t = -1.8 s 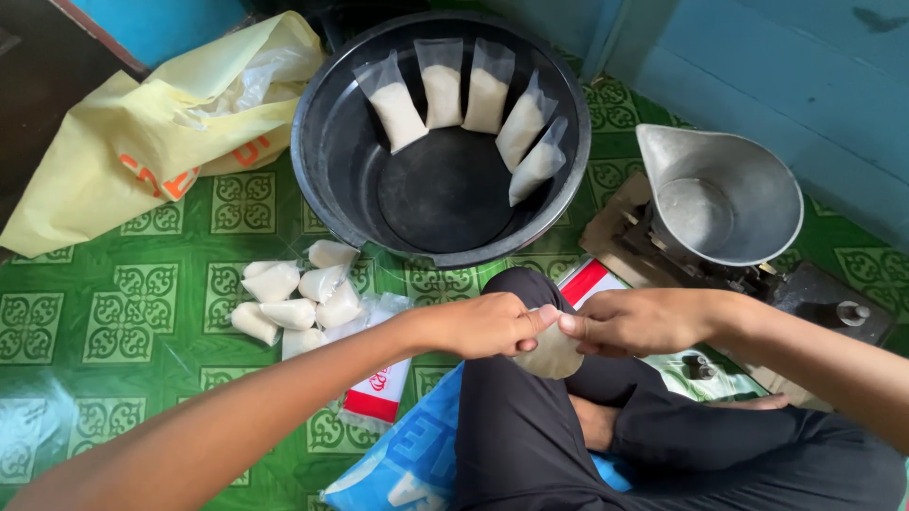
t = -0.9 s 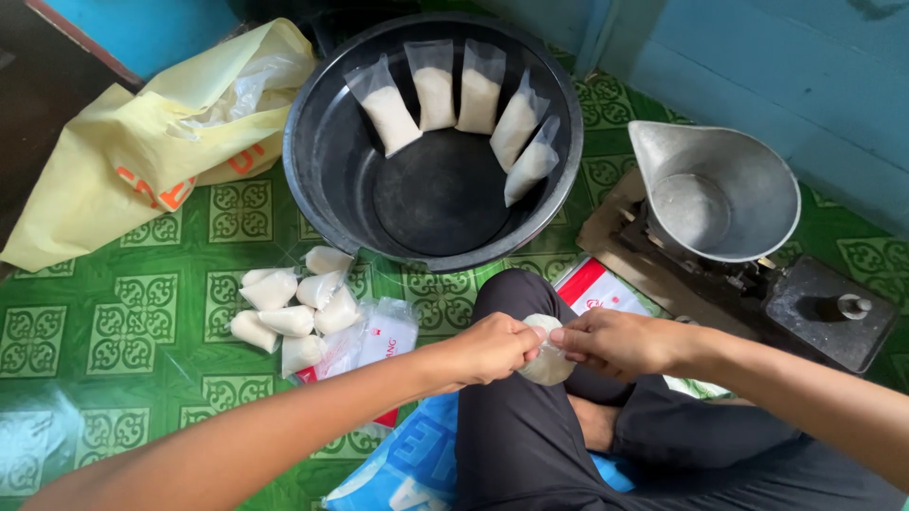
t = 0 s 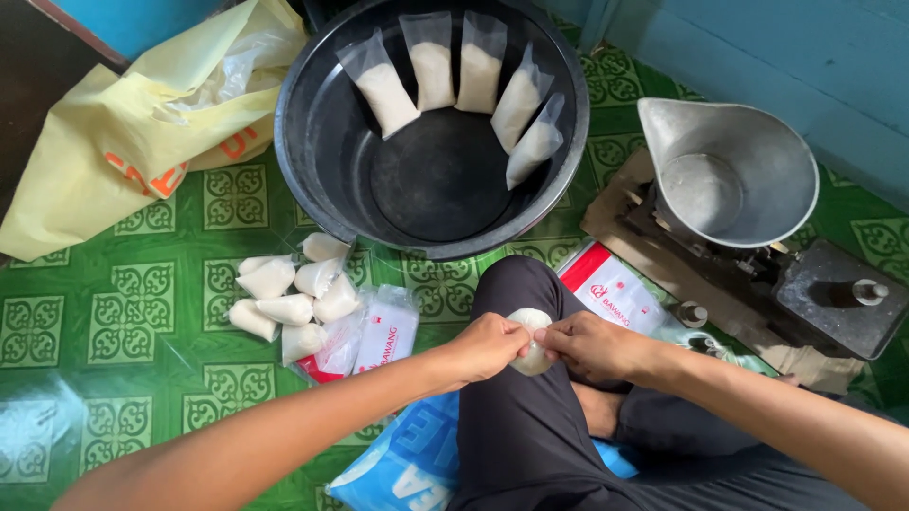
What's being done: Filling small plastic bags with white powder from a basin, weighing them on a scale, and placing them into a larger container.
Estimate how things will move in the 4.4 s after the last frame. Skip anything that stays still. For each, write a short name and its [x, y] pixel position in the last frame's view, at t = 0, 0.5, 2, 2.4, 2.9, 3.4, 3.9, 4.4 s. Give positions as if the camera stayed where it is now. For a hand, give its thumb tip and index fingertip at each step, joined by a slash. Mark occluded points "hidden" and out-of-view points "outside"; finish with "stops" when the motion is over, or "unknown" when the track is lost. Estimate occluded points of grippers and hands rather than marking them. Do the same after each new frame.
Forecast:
small plastic bag of white powder: [530, 342] [547, 299] [657, 464] [629, 432] [610, 388] [575, 369] [561, 345] [541, 324]
left hand: [527, 341]/[527, 362] [539, 286]/[534, 309] [595, 416]/[581, 435] [568, 409]/[571, 389] [604, 368]/[572, 368] [563, 350]/[552, 354] [549, 328]/[548, 350] [534, 319]/[537, 336]
right hand: [545, 339]/[555, 362] [560, 301]/[556, 327] [668, 459]/[685, 436] [684, 364]/[634, 371] [653, 329]/[682, 351] [600, 318]/[609, 332] [591, 323]/[588, 330] [564, 322]/[561, 334]

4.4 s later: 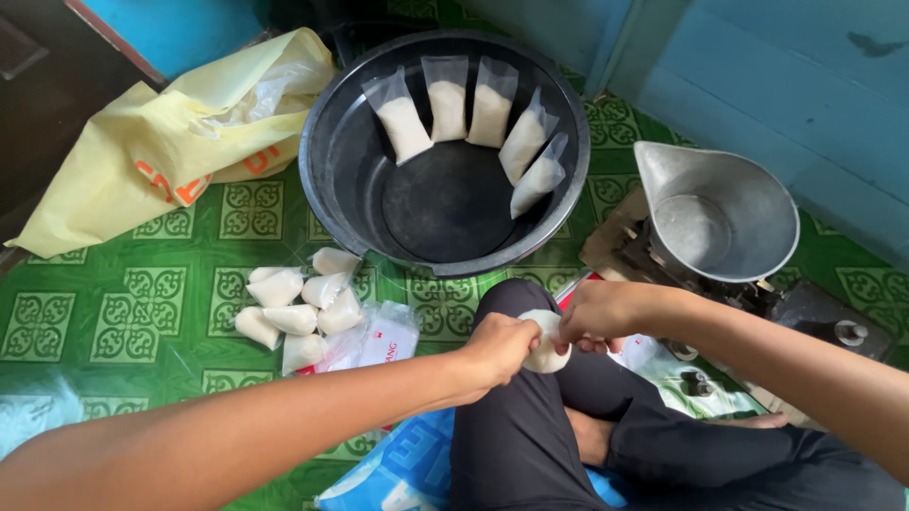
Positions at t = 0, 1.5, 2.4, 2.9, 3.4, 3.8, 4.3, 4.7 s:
small plastic bag of white powder: [544, 343] [553, 289] [561, 311] [566, 325] [535, 335] [531, 333] [532, 326] [521, 335]
left hand: [537, 339]/[539, 355] [550, 299]/[537, 315] outside/[622, 491] [545, 325]/[533, 340] [528, 324]/[517, 339] [524, 318]/[522, 344] [530, 315]/[519, 346] [510, 312]/[510, 342]
right hand: [566, 342]/[562, 354] [555, 314]/[561, 334] [643, 470]/[649, 471] [616, 297]/[627, 316] [553, 331]/[559, 352] [539, 329]/[544, 354] stops

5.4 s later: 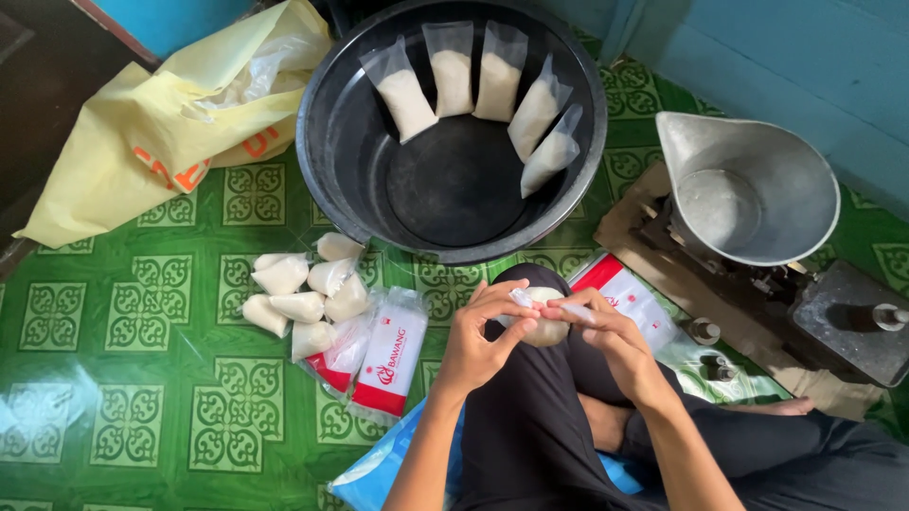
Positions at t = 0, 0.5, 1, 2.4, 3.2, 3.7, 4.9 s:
left hand: [540, 322]/[537, 321] [539, 303]/[536, 303] [549, 309]/[526, 295] [537, 306]/[516, 245] [549, 308]/[545, 268] [552, 312]/[554, 300] [539, 301]/[524, 307]
right hand: [578, 331]/[541, 312] [550, 309]/[542, 302] [543, 308]/[560, 296] [559, 297]/[552, 308] [558, 315]/[555, 319] [555, 304]/[559, 318] [570, 315]/[572, 320]

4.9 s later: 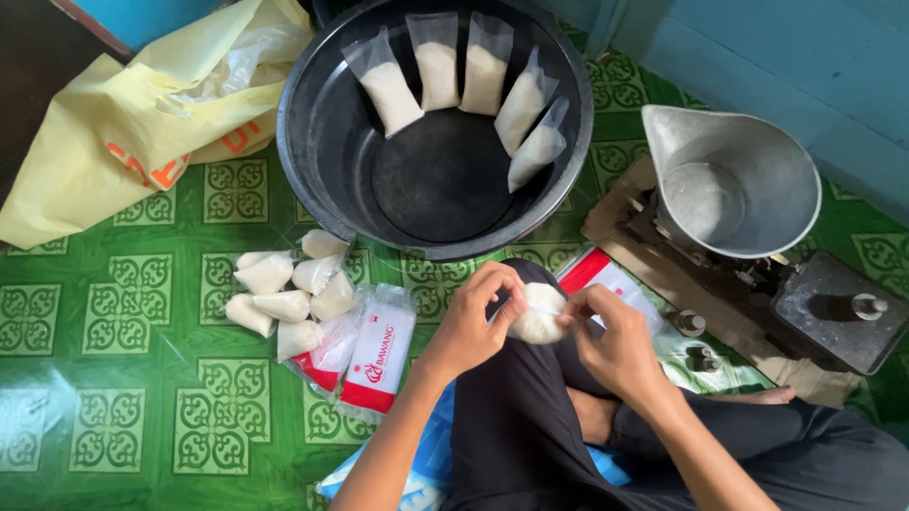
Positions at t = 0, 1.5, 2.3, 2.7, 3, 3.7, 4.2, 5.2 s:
small plastic bag of white powder: [537, 314] [544, 338] [532, 337] [530, 336] [524, 333] [525, 334] [524, 332] [524, 321]
left hand: [532, 297]/[517, 304] [522, 336]/[508, 334] [522, 347]/[497, 356] [521, 339]/[496, 355] [536, 343]/[507, 335] [511, 323]/[527, 329] [513, 322]/[516, 331] [512, 312]/[507, 331]
right hand: [562, 311]/[564, 316] [556, 328]/[565, 335] [548, 334]/[548, 332] [550, 334]/[543, 330] [548, 334]/[544, 326] [539, 341]/[545, 325] [543, 340]/[547, 326] [543, 317]/[551, 315]

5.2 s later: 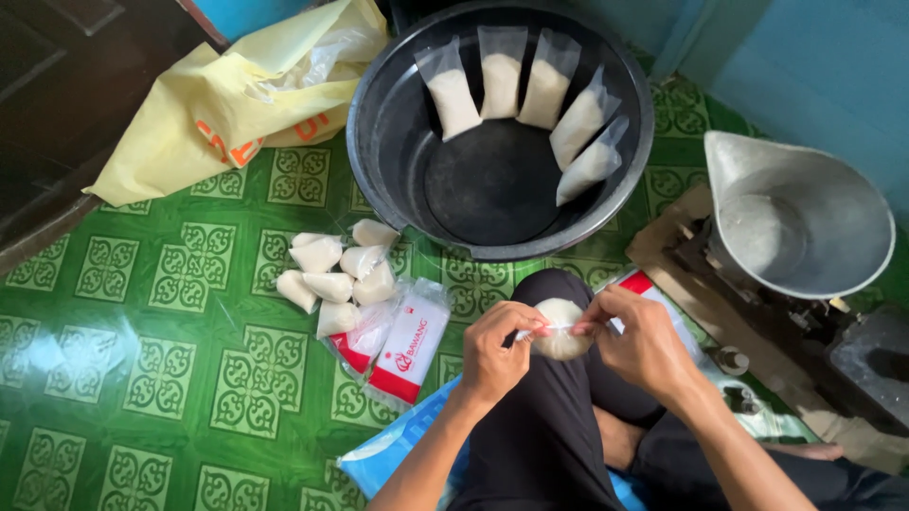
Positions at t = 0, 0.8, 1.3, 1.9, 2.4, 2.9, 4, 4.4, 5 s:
left hand: [549, 317]/[542, 336] [551, 331]/[547, 329] [556, 334]/[552, 336] [546, 333]/[542, 336] [550, 336]/[542, 334] [566, 324]/[554, 324] [573, 339]/[571, 329] [561, 338]/[558, 310] [570, 344]/[571, 304]
right hand: [578, 328]/[587, 327] [567, 346]/[582, 341] [572, 345]/[586, 343] [589, 343]/[592, 348] [583, 332]/[592, 351] [579, 319]/[571, 335] [575, 332]/[572, 324] [585, 338]/[575, 332] [585, 342]/[584, 338]

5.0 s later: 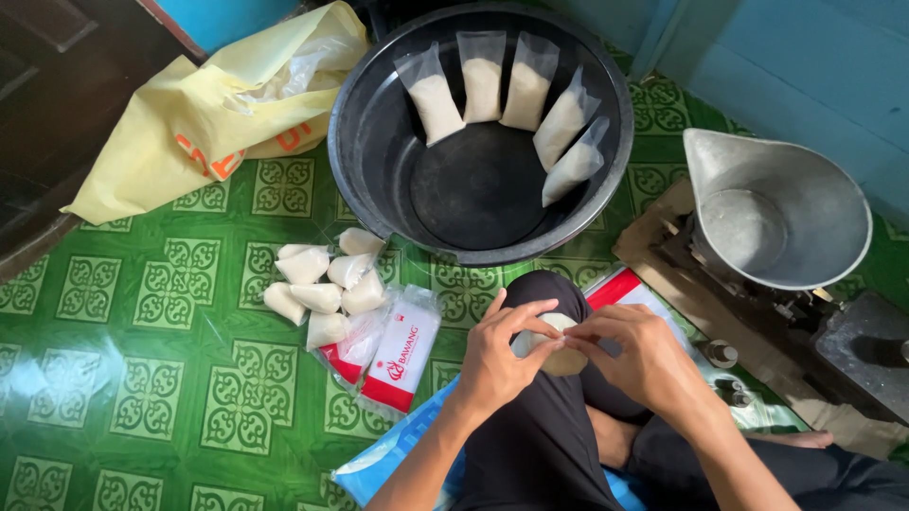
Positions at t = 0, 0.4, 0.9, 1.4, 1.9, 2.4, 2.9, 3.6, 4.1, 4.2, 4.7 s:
small plastic bag of white powder: [557, 345] [556, 341] [554, 342] [555, 343] [558, 347] [561, 350] [551, 352] [575, 358] [566, 356] stops
left hand: [560, 345]/[559, 306] [554, 340]/[557, 312] [551, 336]/[548, 331] [537, 323]/[538, 318] [565, 341]/[556, 319] [552, 340]/[554, 333] [546, 340]/[534, 339] [603, 384]/[566, 319] [594, 372]/[566, 322] [595, 369]/[568, 322] [587, 366]/[568, 329]
right hand: [575, 343]/[573, 339] [567, 344]/[574, 342] [570, 341]/[578, 337] [581, 351]/[584, 351] [581, 364]/[578, 351] [586, 360]/[582, 352] [577, 365]/[573, 359] [598, 377]/[587, 325] [590, 362]/[563, 325] stops

